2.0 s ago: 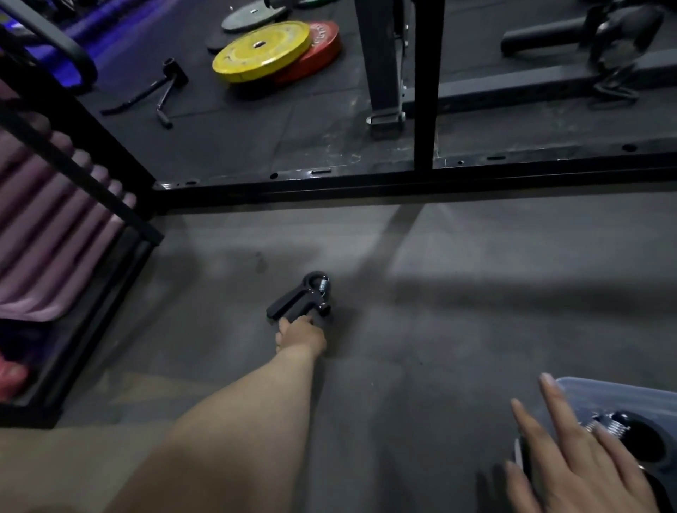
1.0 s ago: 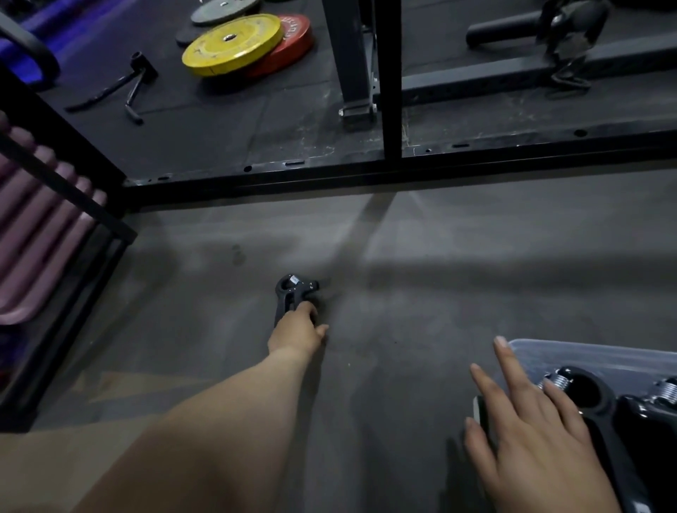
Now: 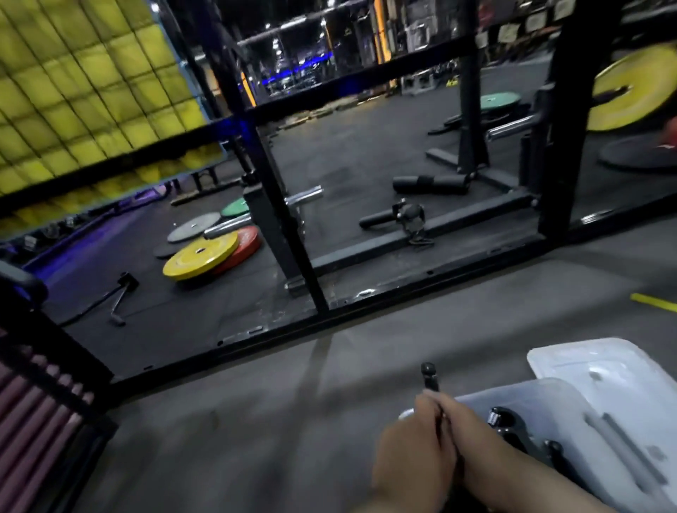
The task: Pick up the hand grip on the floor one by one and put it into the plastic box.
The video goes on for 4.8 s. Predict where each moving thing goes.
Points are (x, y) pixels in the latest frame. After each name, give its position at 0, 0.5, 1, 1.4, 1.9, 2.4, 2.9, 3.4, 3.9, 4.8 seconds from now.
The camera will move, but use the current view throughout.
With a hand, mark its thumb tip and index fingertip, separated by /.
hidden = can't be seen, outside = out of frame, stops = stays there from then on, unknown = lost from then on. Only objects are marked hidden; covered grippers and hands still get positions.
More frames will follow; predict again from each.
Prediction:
black hand grip: (440, 415) (496, 431) (552, 447) (570, 451) (559, 459) (556, 455) (552, 449) (546, 445) (524, 414) (524, 396)
white plastic box lid: (619, 407) (619, 407) (619, 407) (619, 407) (619, 407) (619, 407) (619, 407) (619, 407) (619, 407) (632, 415)

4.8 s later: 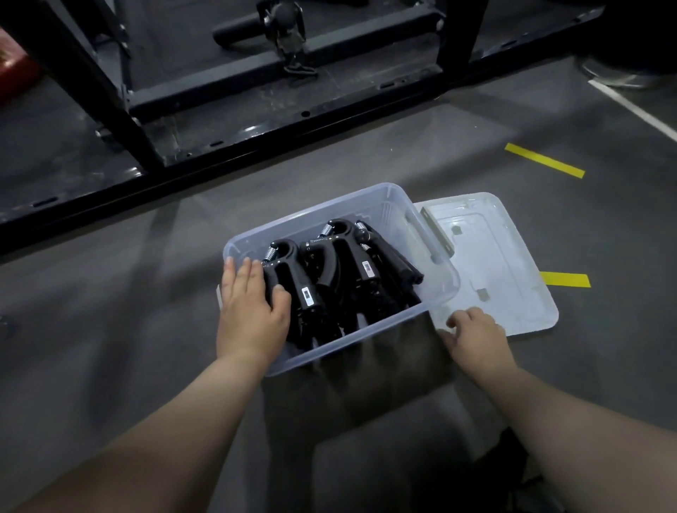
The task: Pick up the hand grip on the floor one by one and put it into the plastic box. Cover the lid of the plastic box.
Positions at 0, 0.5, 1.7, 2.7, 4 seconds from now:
white plastic box lid: (481, 264) (497, 237) (349, 291) (342, 272) (344, 269)
left hand: (274, 286)/(253, 259) (275, 283)/(253, 258) (206, 319)/(227, 333) (237, 292)/(226, 293) (244, 292)/(222, 289)
right hand: (442, 327)/(453, 325) (476, 285)/(479, 295) (469, 107)/(441, 157) (415, 230)/(414, 202) (413, 227)/(441, 220)

